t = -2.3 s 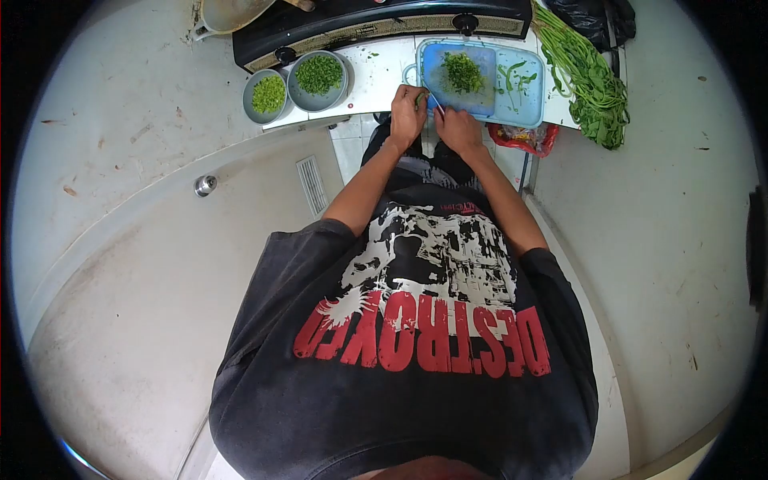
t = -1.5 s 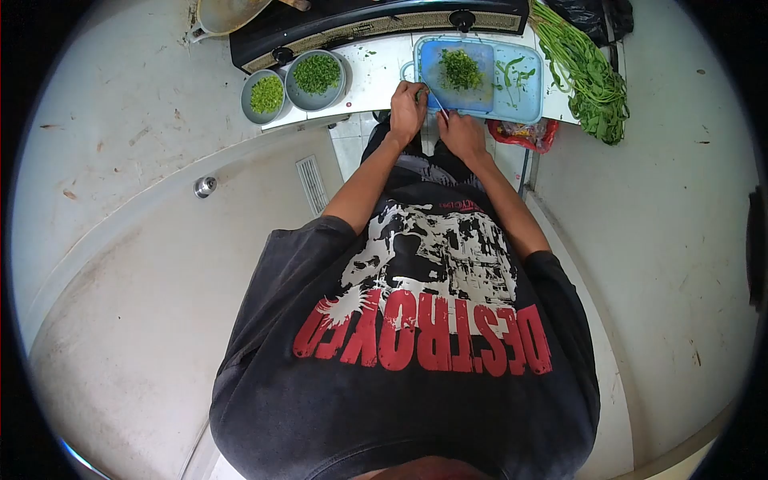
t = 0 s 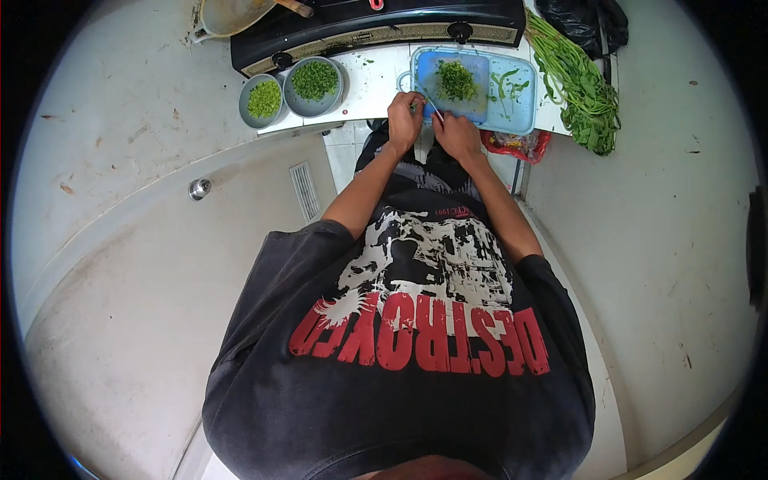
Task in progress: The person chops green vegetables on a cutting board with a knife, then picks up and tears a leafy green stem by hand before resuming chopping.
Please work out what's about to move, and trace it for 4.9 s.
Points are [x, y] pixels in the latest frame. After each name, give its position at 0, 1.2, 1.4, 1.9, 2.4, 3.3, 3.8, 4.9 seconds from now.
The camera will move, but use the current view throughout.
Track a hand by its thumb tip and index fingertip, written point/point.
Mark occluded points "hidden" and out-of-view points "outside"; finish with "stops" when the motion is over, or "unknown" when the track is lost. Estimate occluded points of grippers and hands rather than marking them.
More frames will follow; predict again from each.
red-handled kitchen knife: [434, 109] [451, 98] [452, 94] [471, 94] [484, 109] [445, 113] [439, 115] [445, 123]
small bunch of leafy green stems: [415, 104] [397, 96] [385, 91] hidden hidden [423, 88] [418, 96] [416, 97]
left hand: [422, 102]/[422, 97] [404, 94]/[401, 90] [397, 86]/[394, 83] [435, 99]/[476, 82] [439, 117]/[480, 105] [420, 91]/[424, 88] [422, 97]/[424, 94] [424, 99]/[424, 93]
right hand: [434, 118]/[445, 124] [450, 112]/[461, 118] [454, 112]/[466, 119] [479, 118]/[491, 119] [480, 125]/[462, 143] [446, 135]/[456, 142] [435, 132]/[449, 140] [439, 140]/[450, 146]

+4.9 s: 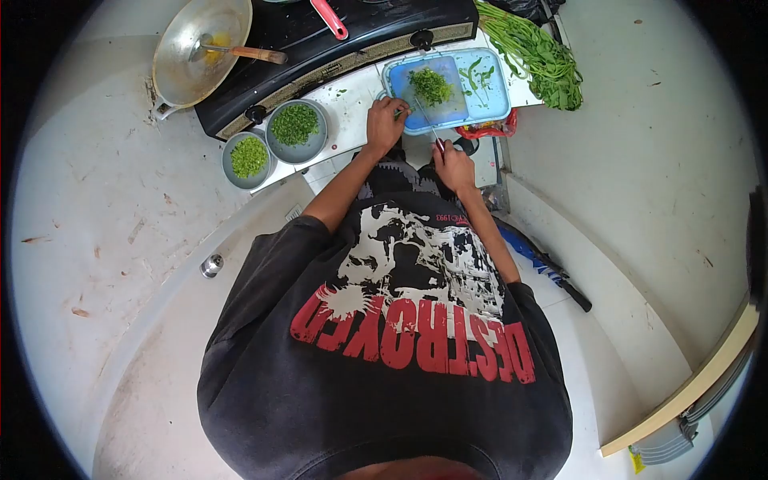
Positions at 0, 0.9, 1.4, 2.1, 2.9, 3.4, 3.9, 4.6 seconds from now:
red-handled kitchen knife: [433, 130] [424, 122] [422, 120] stops
right hand: [434, 148]/[444, 150] [425, 139]/[436, 141] [423, 135]/[435, 137] [423, 137]/[435, 138] [424, 131]/[436, 134] [424, 141]/[436, 142] [421, 132]/[433, 133] [420, 136]/[433, 135]

